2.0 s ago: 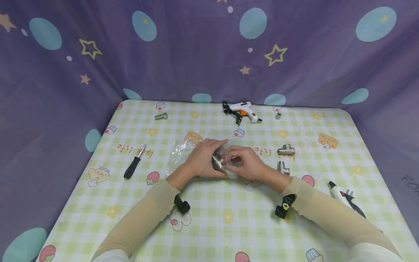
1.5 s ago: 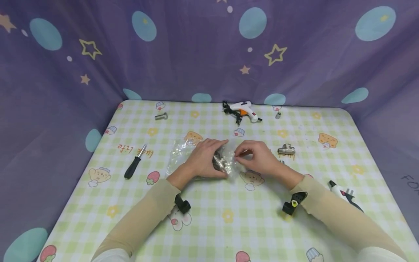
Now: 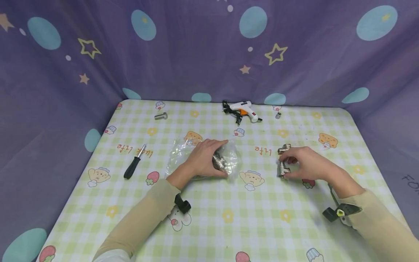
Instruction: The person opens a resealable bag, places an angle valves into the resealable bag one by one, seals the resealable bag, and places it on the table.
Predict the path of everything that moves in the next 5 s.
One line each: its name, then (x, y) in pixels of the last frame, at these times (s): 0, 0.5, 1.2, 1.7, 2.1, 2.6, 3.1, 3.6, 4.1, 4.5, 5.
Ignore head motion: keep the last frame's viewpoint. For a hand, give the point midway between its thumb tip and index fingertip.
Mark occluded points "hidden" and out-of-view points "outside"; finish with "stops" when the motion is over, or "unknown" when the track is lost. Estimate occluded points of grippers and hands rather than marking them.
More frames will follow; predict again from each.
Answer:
silver metal angle valve: (282, 170) (282, 169) (265, 154) (243, 155) (233, 155) (229, 156) (226, 156) hidden hidden hidden hidden
right hand: (276, 170) (276, 168) (258, 155) (236, 156) (233, 160) (227, 160) (220, 159) (225, 158) (255, 145) (276, 144) (282, 150)

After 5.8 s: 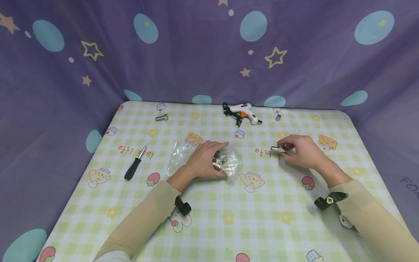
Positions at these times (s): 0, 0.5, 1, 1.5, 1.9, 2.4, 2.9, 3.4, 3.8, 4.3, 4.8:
silver metal angle valve: (279, 150) (258, 153) (240, 160) (229, 165) (226, 165) (225, 167) (225, 167) hidden hidden hidden hidden
left hand: (224, 160) (224, 160) (225, 160) (224, 161) (225, 161) (225, 160) (225, 160) (228, 146) (233, 142) (233, 138) (230, 136)
right hand: (275, 149) (254, 152) (235, 160) (226, 165) (225, 167) (232, 165) (231, 184) (231, 183) (235, 184) (236, 186) (240, 185)

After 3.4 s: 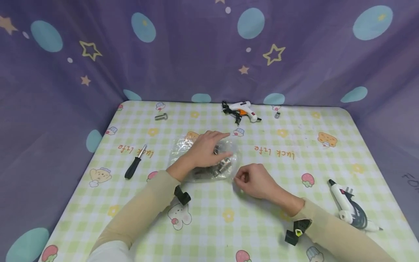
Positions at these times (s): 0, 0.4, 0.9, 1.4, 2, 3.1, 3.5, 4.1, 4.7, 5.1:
clear resealable plastic bag: (209, 163) (212, 160) (213, 160) (213, 160) (221, 158) (237, 135) (237, 142) (237, 146) (236, 150) (236, 150)
left hand: (227, 145) (232, 140) (232, 136) (229, 134) (219, 121) (203, 113) (203, 123) (212, 131) stops
right hand: (230, 181) (234, 182) (235, 184) (239, 183) (257, 161) (274, 113) (270, 119) (247, 121) (220, 130) (219, 130)

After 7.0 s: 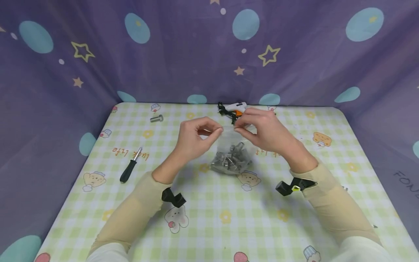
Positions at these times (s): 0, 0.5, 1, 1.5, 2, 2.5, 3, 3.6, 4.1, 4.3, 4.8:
right hand: (231, 130) (232, 129) (238, 128) (243, 127) (249, 127) (255, 127) (260, 127) (265, 126) (269, 126) stops

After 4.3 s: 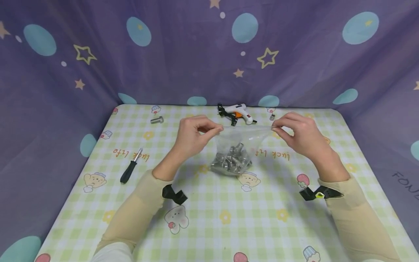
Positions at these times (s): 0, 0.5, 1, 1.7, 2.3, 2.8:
clear resealable plastic bag: (235, 150) (235, 149) (235, 148) (235, 144) (236, 141) (231, 136)
left hand: (217, 129) (215, 126) (217, 128) (221, 143) (217, 139) (217, 144)
right hand: (269, 128) (267, 128) (266, 126) (262, 119) (243, 149) (246, 141)

